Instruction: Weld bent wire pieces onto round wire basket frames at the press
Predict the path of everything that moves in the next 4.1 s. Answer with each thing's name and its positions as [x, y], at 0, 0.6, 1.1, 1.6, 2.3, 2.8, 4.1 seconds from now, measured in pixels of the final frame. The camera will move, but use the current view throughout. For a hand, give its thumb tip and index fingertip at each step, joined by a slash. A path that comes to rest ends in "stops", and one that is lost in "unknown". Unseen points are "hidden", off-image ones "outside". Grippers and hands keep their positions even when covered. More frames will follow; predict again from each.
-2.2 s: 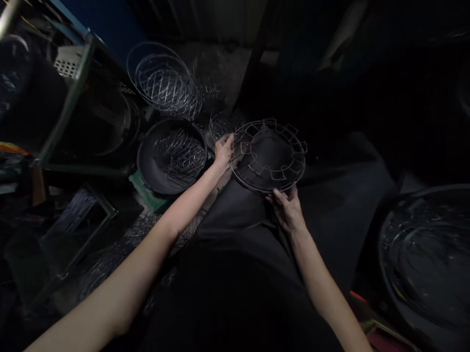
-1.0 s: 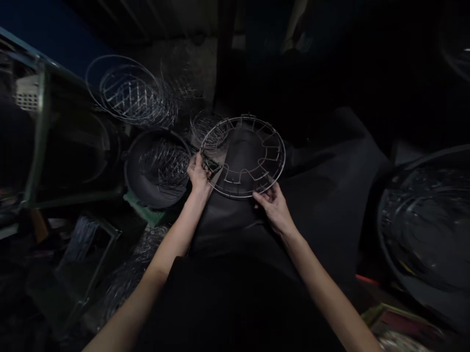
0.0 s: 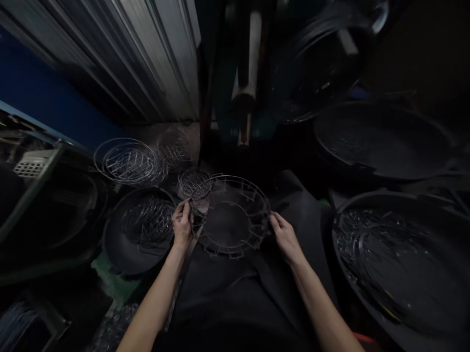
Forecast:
round wire basket frame: [231, 216] [259, 218] [261, 210] [265, 218] [265, 220] [253, 188] [238, 153]
small bent wire piece: hidden hidden hidden hidden [372, 243] [265, 186] [244, 151]
left hand: [188, 202]/[189, 201] [237, 199]/[241, 197] [239, 197]/[242, 194] [246, 200]/[250, 199] [252, 226]/[254, 193] [243, 198]/[245, 173] [232, 168]/[230, 148]
right hand: [269, 212]/[262, 211] [421, 281]/[413, 262] [425, 249]/[420, 243] [342, 215]/[344, 215] [356, 234]/[359, 234] [267, 191]/[268, 194] [244, 155]/[245, 159]

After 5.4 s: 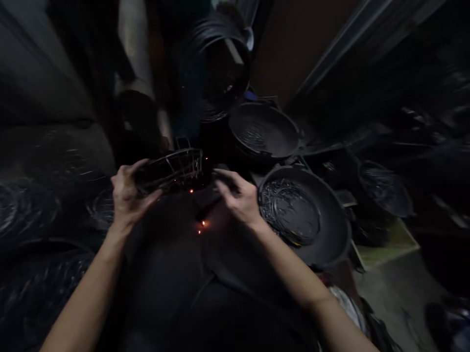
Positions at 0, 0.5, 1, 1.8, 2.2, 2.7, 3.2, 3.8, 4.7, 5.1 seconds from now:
round wire basket frame: [167, 170] [198, 204] [204, 210] [199, 212] [199, 220] [201, 218] [202, 217] [189, 206] [167, 175] [163, 168]
small bent wire piece: hidden hidden hidden hidden hidden hidden [248, 218] [196, 198] [171, 168] [167, 160]
left hand: [163, 187]/[150, 161] [195, 214]/[194, 188] [198, 218]/[193, 190] [189, 225]/[179, 191] [185, 232]/[172, 203] [186, 228]/[184, 201] [194, 224]/[187, 196] [185, 216]/[182, 187] [162, 189]/[154, 166] [160, 181]/[152, 158]
right hand: [222, 180]/[218, 172] [264, 203]/[262, 200] [259, 195]/[260, 194] [261, 194]/[259, 192] [264, 205]/[264, 204] [277, 201]/[278, 197] [244, 218]/[245, 212] [194, 197]/[199, 203] [167, 170]/[172, 174] [164, 163]/[169, 167]

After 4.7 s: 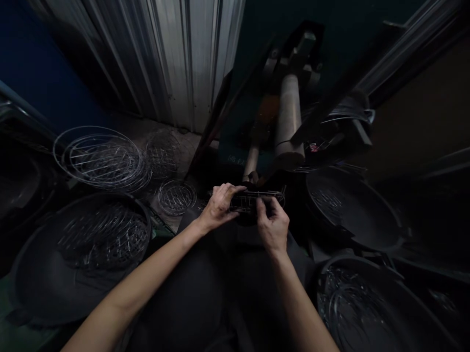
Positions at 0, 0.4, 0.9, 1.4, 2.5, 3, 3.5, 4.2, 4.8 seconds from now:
round wire basket frame: [251, 201] [250, 194] [251, 190] [256, 257] [264, 241] [260, 230] [254, 207] [249, 195] [254, 216]
small bent wire piece: hidden hidden hidden hidden [355, 293] [270, 226] [261, 203] [259, 191] hidden
left hand: [238, 209]/[244, 189] [238, 202]/[245, 182] [236, 198]/[243, 180] [248, 260]/[267, 230] [251, 247]/[252, 221] [248, 235]/[253, 214] [244, 212]/[246, 194] [244, 200]/[244, 183] [240, 218]/[248, 200]
right hand: [259, 199]/[256, 204] [259, 192]/[256, 196] [258, 194]/[256, 193] [328, 288]/[328, 285] [350, 288]/[343, 285] [270, 227]/[267, 231] [261, 206]/[259, 210] [258, 193]/[256, 196] [340, 253]/[335, 251]

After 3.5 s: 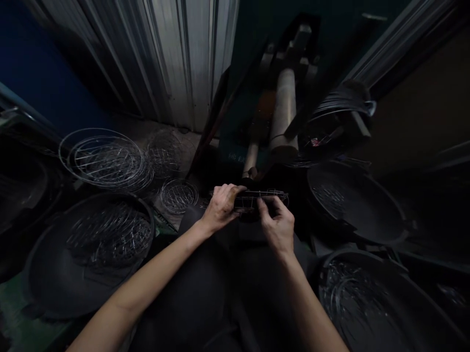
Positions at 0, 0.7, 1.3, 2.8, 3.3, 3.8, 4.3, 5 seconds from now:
round wire basket frame: [253, 201] [248, 191] [254, 211] [252, 244] [259, 243] [256, 218] [250, 203] [246, 193]
small bent wire piece: [260, 198] [258, 186] hidden hidden hidden hidden hidden hidden
small bent wire piece: hidden hidden hidden [268, 244] [289, 252] [270, 215] [258, 199] [257, 190]
left hand: [244, 208]/[245, 190] [244, 196]/[243, 179] [240, 213]/[247, 195] [253, 255]/[262, 227] [246, 247]/[253, 220] [246, 224]/[258, 202] [243, 213]/[246, 192] [238, 203]/[244, 182]
right hand: [260, 200]/[258, 204] [256, 188]/[255, 191] [340, 246]/[336, 244] [269, 245]/[265, 243] [293, 257]/[289, 257] [269, 215]/[266, 222] [257, 199]/[257, 207] [256, 191]/[255, 196]

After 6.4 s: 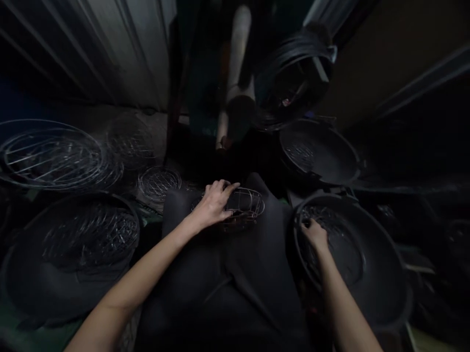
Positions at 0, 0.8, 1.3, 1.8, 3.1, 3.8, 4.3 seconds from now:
round wire basket frame: [235, 206] [237, 197] [233, 190] [238, 190] [221, 161] [224, 158] [243, 212]
small bent wire piece: hidden hidden [358, 201] [263, 193] [229, 155] hidden hidden
left hand: [232, 212]/[237, 182] [228, 208]/[222, 180] [222, 199]/[221, 176] [228, 197]/[229, 175] [214, 171]/[214, 151] [213, 170]/[211, 149] [236, 228]/[240, 189]
right hand: [302, 222]/[303, 221] [323, 234]/[323, 235] [360, 203]/[355, 206] [265, 194]/[263, 197] [227, 155]/[228, 160] [253, 168]/[256, 166] [295, 235]/[296, 235]

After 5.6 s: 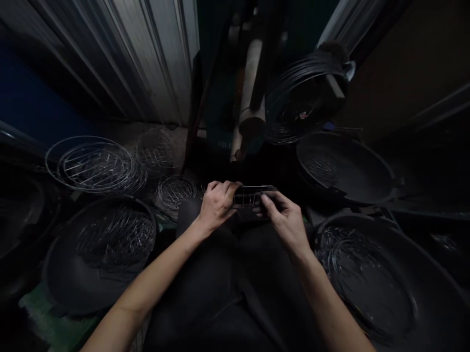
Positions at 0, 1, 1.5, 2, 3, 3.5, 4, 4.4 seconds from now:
round wire basket frame: [246, 198] [233, 179] [233, 175] [231, 171] [250, 221] [250, 218] [254, 224] [254, 217]
small bent wire piece: [263, 195] [242, 173] [241, 169] [240, 165] hidden hidden hidden hidden
small bent wire piece: hidden hidden hidden hidden hidden hidden [336, 263] [274, 223]
left hand: [236, 204]/[241, 185] [230, 187]/[229, 169] [231, 183]/[229, 165] [229, 179]/[228, 161] [244, 234]/[241, 195] [234, 224]/[234, 201] [239, 228]/[251, 203] [240, 223]/[249, 201]
right hand: [262, 196]/[259, 198] [240, 173]/[243, 179] [239, 169]/[242, 174] [239, 166]/[241, 170] [317, 259]/[317, 259] [340, 282]/[333, 286] [327, 259]/[332, 261] [275, 226]/[271, 229]

